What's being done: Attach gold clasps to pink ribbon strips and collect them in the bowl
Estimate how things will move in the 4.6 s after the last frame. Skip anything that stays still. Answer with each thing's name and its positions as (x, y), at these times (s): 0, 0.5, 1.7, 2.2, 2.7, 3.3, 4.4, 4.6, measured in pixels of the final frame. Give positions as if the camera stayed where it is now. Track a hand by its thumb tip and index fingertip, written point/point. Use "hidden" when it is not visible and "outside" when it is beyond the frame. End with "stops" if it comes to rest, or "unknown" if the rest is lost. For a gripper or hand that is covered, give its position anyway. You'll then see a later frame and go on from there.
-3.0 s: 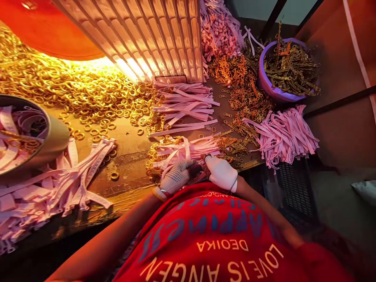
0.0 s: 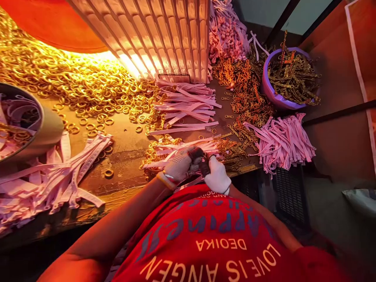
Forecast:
pink ribbon strip with gold ring: (183, 128) (180, 131) (189, 152) (195, 155) hidden hidden hidden hidden
gold clasp with chain: (204, 159) (225, 159) (208, 166) (219, 158) hidden hidden hidden hidden
gold clasp with chain: hidden hidden hidden hidden hidden (228, 127) (208, 162) (208, 164)
left hand: (204, 151)/(198, 158) (207, 127)/(204, 128) (205, 170)/(202, 175) unknown
right hand: (205, 166)/(206, 163) (220, 164)/(217, 162) (214, 173)/(212, 167) (219, 168)/(220, 165) (234, 131)/(232, 130) (228, 127)/(226, 127) (206, 167)/(204, 164) (212, 170)/(211, 168)

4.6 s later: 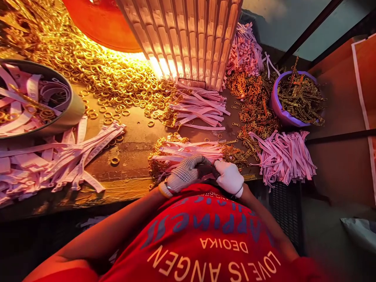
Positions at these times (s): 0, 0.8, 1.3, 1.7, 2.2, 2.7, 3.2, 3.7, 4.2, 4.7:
pink ribbon strip with gold ring: (203, 128) (198, 127) (193, 132) (192, 146) (196, 151) (199, 156) hidden hidden hidden hidden
gold clasp with chain: (211, 165) (236, 162) (220, 152) (211, 159) (210, 169) (225, 165) hidden hidden hidden hidden
gold clasp with chain: hidden hidden hidden hidden hidden hidden hidden hidden (231, 156) (204, 164)
left hand: (211, 167)/(210, 168) (222, 134)/(225, 129) (214, 142)/(210, 148) unknown
right hand: (214, 172)/(213, 171) (236, 165)/(234, 168) (221, 159)/(217, 154) (217, 170)/(215, 167) (213, 178)/(213, 172) (222, 173)/(223, 170) (249, 160)/(246, 159) (253, 155)/(252, 152) (231, 158)/(227, 156) (204, 173)/(207, 168)

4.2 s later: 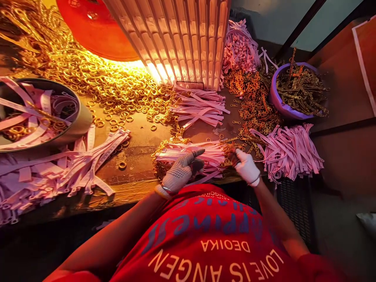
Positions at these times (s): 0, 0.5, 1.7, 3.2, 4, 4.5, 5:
pink ribbon strip with gold ring: hidden hidden (199, 119) (201, 156) hidden hidden hidden
gold clasp with chain: (233, 153) (205, 163) (226, 157) (224, 164) hidden hidden hidden
gold clasp with chain: hidden hidden hidden hidden hidden (213, 157) (210, 165)
right hand: (232, 155)/(229, 153) (206, 171)/(209, 166) (224, 164)/(220, 157) (222, 171)/(224, 168) (246, 143)/(245, 141) (214, 166)/(206, 156) (210, 172)/(206, 161)

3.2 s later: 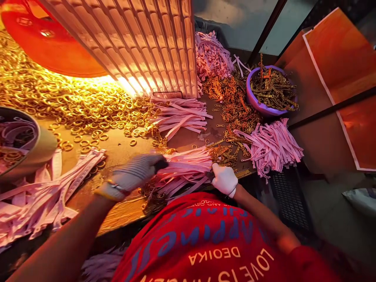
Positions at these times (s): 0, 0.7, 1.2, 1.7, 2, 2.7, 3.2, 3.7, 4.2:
gold clasp with chain: hidden hidden (198, 163) (195, 171) (195, 169) (199, 166) (204, 172) (209, 171) (204, 169)
left hand: (162, 165)/(163, 166) (188, 169)/(189, 163) (192, 166)/(188, 169) (193, 171)/(194, 175) (192, 175)/(194, 163) (193, 173)/(198, 165) (202, 176)/(202, 173) (187, 167)/(188, 164) (201, 173)/(198, 166)
right hand: (210, 175)/(212, 172) (233, 144)/(231, 143) (200, 171)/(190, 162) (196, 178)/(190, 168) (194, 175)/(191, 167) (194, 178)/(189, 172) (207, 177)/(202, 168) (201, 179)/(201, 173) (202, 176)/(201, 168)

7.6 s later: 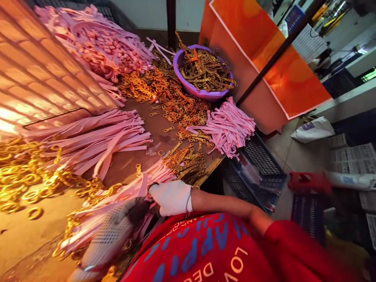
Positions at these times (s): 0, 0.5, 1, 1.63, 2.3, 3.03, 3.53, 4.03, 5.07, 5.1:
pink ribbon strip with gold ring: (144, 185) (142, 192) (134, 197) hidden hidden hidden hidden hidden hidden hidden
gold clasp with chain: (150, 196) (163, 208) (176, 177) hidden hidden hidden hidden hidden hidden hidden
gold clasp with chain: hidden hidden hidden hidden (148, 193) (154, 183) (190, 161) (172, 160) (164, 181) (164, 181)
right hand: (154, 207)/(155, 195) (169, 217)/(170, 207) (172, 188)/(179, 177) (199, 137)/(196, 135) (159, 191)/(151, 191) (166, 192)/(161, 188) (191, 166)/(185, 165) (178, 168)/(168, 164) (174, 185)/(170, 181) (175, 185)/(171, 181)

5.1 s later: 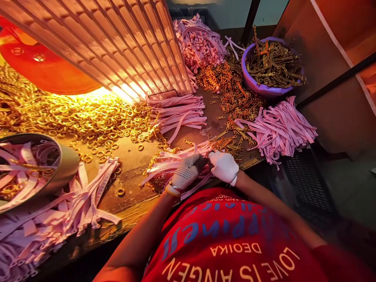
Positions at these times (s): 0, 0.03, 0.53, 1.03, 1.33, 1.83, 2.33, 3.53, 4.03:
gold clasp with chain: (208, 157) (208, 157) (207, 163) (219, 156) hidden hidden hidden hidden hidden
gold clasp with chain: hidden hidden hidden hidden hidden (237, 128) (203, 154) (208, 144) (221, 145)
left hand: (208, 162)/(206, 166) (209, 163)/(206, 167) (205, 167)/(204, 172) (180, 154)/(179, 158) (185, 152)/(183, 150) (188, 152)/(186, 141) (191, 153)/(189, 144) (205, 142)/(205, 141) (192, 110)/(191, 112)
right hand: (214, 164)/(211, 160) (214, 164)/(212, 160) (212, 169)/(211, 164) (216, 161)/(220, 159) (240, 134)/(238, 133) (242, 133)/(238, 130) (211, 160)/(207, 159) (212, 158)/(212, 154) (224, 152)/(220, 149)

